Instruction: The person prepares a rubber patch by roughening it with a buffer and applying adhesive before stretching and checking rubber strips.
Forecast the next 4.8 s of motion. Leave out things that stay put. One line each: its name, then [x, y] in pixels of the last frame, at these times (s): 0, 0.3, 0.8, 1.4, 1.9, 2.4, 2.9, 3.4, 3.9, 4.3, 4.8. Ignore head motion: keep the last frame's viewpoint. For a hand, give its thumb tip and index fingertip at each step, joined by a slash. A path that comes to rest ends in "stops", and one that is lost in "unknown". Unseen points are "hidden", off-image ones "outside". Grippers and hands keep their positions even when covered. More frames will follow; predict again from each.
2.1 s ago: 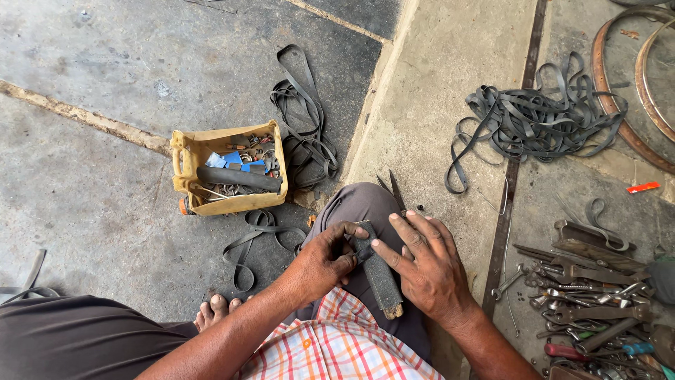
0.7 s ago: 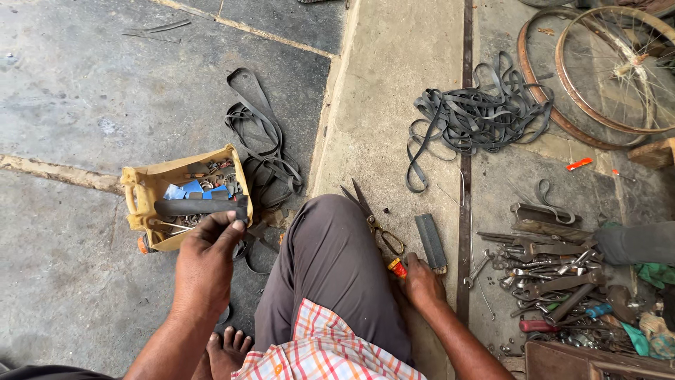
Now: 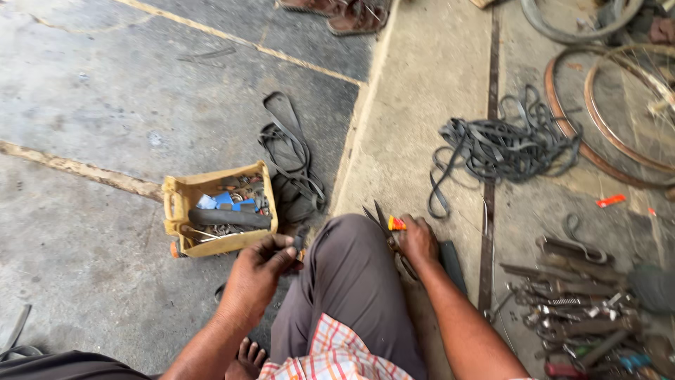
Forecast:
dark rectangular buffing block: [451, 266] [451, 266] [451, 266] [451, 266] [451, 266] [451, 266] [444, 260] [367, 276] [361, 280] [354, 301] [354, 301]
orange glue tube: [398, 224] [397, 212] [311, 247] [325, 256] [330, 258] [393, 206] [418, 226] stops
long black rubber strip: [297, 244] [308, 246] [302, 238] [315, 249] [323, 251] [311, 245] [303, 241] [311, 246] [317, 241] [318, 254] [311, 265]
left hand: [292, 249]/[295, 246] [303, 253]/[306, 251] [298, 247]/[303, 245] [313, 254]/[318, 253] [319, 259]/[322, 256] [305, 252]/[308, 250] [296, 249]/[298, 248] [304, 253]/[304, 253] [309, 251]/[305, 248] [305, 261]/[303, 255] [298, 273]/[300, 269]
right hand: [403, 233]/[404, 215] [399, 222]/[404, 206] [341, 250]/[348, 210] [337, 245]/[341, 215] [337, 235]/[330, 223] [412, 216]/[413, 203] [441, 264]/[467, 246] [362, 290]/[381, 258] [362, 262]/[371, 239] [317, 268]/[310, 252] [311, 282]/[312, 264]

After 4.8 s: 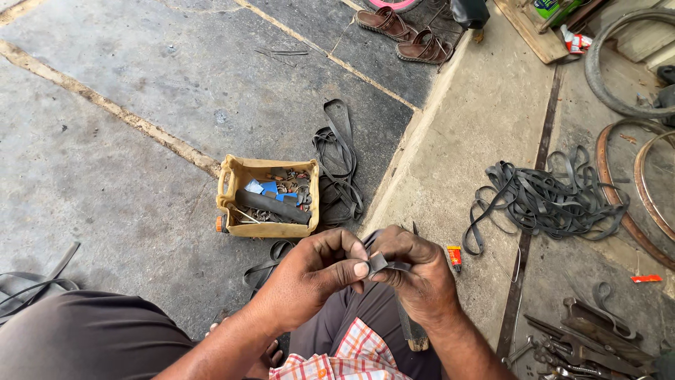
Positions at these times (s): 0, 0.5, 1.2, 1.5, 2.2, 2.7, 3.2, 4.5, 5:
brass-handled scissors: [416, 229] [416, 229] [416, 229] [416, 229] [416, 229] [416, 229] [416, 229] [429, 277] [467, 284]
long black rubber strip: [377, 263] [351, 235] [343, 238] [342, 235] [339, 242] [340, 235] [346, 243] [396, 262] [397, 268]
left hand: [366, 267]/[365, 264] [327, 239]/[337, 228] [324, 239]/[328, 238] [325, 238]/[333, 236] [326, 250]/[337, 247] [329, 250]/[338, 244] [331, 248]/[324, 251] [397, 273]/[398, 256] [391, 284]/[401, 258]
right hand: [374, 278]/[375, 263] [369, 242]/[373, 233] [357, 244]/[360, 234] [358, 242]/[357, 232] [349, 244]/[352, 236] [343, 244]/[352, 228] [362, 258]/[356, 232] [415, 276]/[425, 279] [472, 293]/[461, 291]

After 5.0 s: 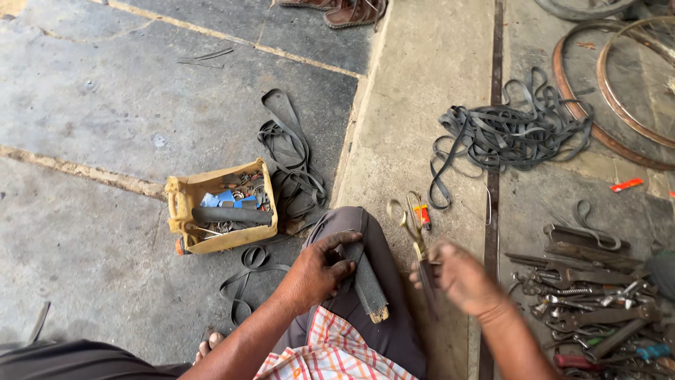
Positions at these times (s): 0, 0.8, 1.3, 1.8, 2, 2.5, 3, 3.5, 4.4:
dark rectangular buffing block: [367, 283] [367, 283] [367, 283] [367, 283] [367, 283] [367, 283] [367, 283] [367, 283] [372, 268]
brass-handled scissors: [420, 251] [382, 262] [375, 257] [371, 268] [374, 260] [367, 266] [367, 263] [369, 256] [384, 252]
long black rubber strip: [353, 251] [349, 260] [347, 255] [348, 245] [347, 255] [350, 244] [348, 243] [349, 256] [316, 223]
left hand: [350, 269]/[357, 239] [353, 275]/[336, 224] [352, 273]/[337, 226] [353, 273]/[338, 229] [352, 273]/[337, 229] [351, 273]/[339, 230] [349, 271]/[338, 228] [346, 270]/[337, 228] [315, 240]/[313, 219]
right hand: [436, 255]/[427, 255] [395, 278]/[396, 256] [387, 280]/[389, 262] [383, 281]/[389, 266] [387, 285]/[390, 267] [385, 282]/[392, 270] [383, 276]/[390, 268] [383, 274]/[391, 268] [377, 294]/[398, 263]

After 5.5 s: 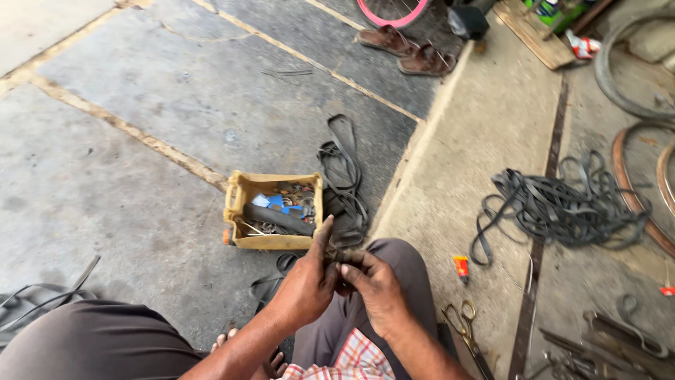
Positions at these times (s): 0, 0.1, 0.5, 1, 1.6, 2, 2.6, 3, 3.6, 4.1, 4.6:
long black rubber strip: [335, 255] [334, 256] [339, 255] [344, 261] [339, 263] [340, 255] [337, 261] [333, 260] [374, 223] [401, 216] [392, 231]
left hand: [335, 268]/[328, 217] [331, 273]/[323, 220] [337, 263]/[337, 259] [342, 269]/[338, 267] [331, 268]/[326, 263] [334, 264]/[330, 264] [332, 263]/[331, 266] [330, 262]/[329, 262] [347, 268]/[356, 274] [336, 260]/[338, 273] [347, 289]/[355, 255]
right hand: [345, 266]/[337, 262] [344, 265]/[338, 261] [344, 265]/[342, 262] [348, 273]/[344, 265] [341, 274]/[348, 269] [345, 264]/[342, 261] [338, 268]/[337, 267] [332, 270]/[331, 267] [402, 189]/[403, 187] [468, 177]/[470, 178] [441, 186]/[437, 183]

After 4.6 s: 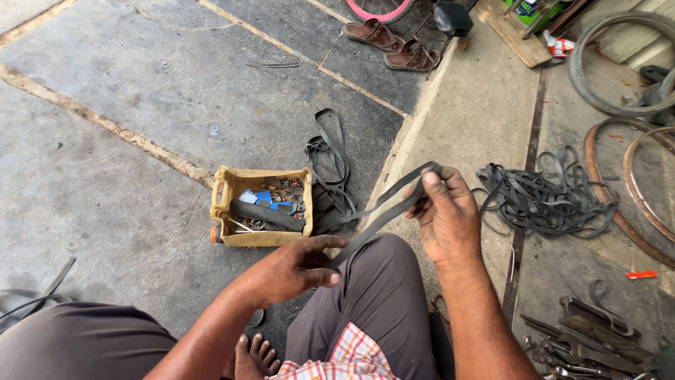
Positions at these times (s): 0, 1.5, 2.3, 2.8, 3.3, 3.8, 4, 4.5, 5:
brass-handled scissors: [454, 319] [454, 319] [454, 319] [454, 319] [454, 319] [454, 319] [454, 319] [454, 325] [485, 310]
long black rubber strip: [382, 220] [334, 228] [318, 229] [319, 231] [313, 233] [320, 238] [318, 248] [324, 257] [328, 254]
left hand: [338, 278]/[345, 244] [326, 235]/[326, 243] [329, 242]/[332, 226] [331, 247]/[328, 218] [321, 247]/[325, 227] [311, 250]/[317, 237] [312, 250]/[317, 239] [326, 275]/[333, 265] [331, 274]/[338, 257]
right hand: [429, 174]/[425, 172] [346, 227]/[343, 220] [336, 247]/[335, 244] [341, 247]/[338, 244] [336, 259]/[335, 248] [343, 271]/[342, 248] [354, 275]/[356, 260] [459, 340]/[463, 329] [492, 308]/[479, 292]

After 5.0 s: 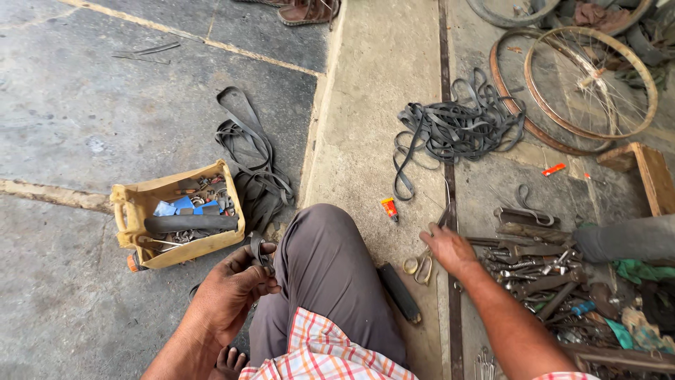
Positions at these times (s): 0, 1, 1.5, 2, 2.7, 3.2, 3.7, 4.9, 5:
brass-handled scissors: [431, 249] [429, 234] [282, 264] [275, 266] [353, 230] [425, 268] [411, 274] stops
long black rubber strip: [258, 251] [242, 237] [226, 234] [219, 233] [234, 237] [241, 240] [228, 238] [200, 228] [204, 229]
left hand: [266, 271]/[272, 250] [252, 249]/[256, 230] [243, 242]/[241, 224] [244, 242]/[236, 231] [242, 242]/[242, 239] [232, 244]/[243, 249] [201, 241]/[217, 249] [195, 232]/[206, 242] [199, 229]/[210, 239]
right hand: [438, 245]/[424, 234] [420, 261]/[429, 244] [283, 310]/[302, 263] [279, 302]/[295, 267] [340, 240]/[356, 234] [425, 291]/[431, 274] [259, 248]/[261, 238] [477, 151]/[485, 147] [385, 167]/[390, 160]

